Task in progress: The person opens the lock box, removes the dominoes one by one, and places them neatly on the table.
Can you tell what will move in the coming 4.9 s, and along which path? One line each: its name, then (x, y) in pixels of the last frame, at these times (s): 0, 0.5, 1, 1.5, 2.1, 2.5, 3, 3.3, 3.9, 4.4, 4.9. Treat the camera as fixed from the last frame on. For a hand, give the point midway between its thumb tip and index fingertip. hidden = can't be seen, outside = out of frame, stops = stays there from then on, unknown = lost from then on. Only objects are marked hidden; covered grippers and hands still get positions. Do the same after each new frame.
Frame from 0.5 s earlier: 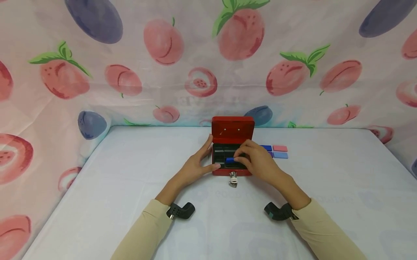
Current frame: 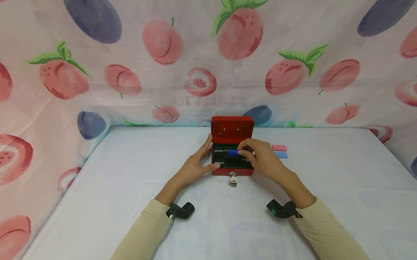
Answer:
blue domino: (235, 153) (240, 151) (254, 149) (271, 151) (282, 153) (284, 154) (284, 156) (285, 157) (283, 162) stops
right hand: (239, 153) (245, 150) (258, 149) (274, 151) (287, 153) (289, 154) (290, 156) (290, 157) (288, 161) stops

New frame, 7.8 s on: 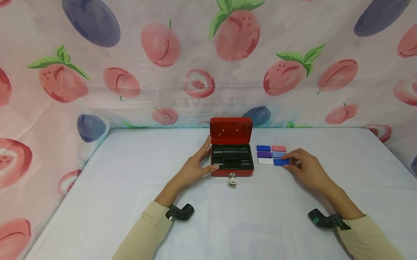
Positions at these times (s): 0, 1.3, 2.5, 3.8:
right hand: (284, 163) (284, 163) (284, 163) (293, 154)

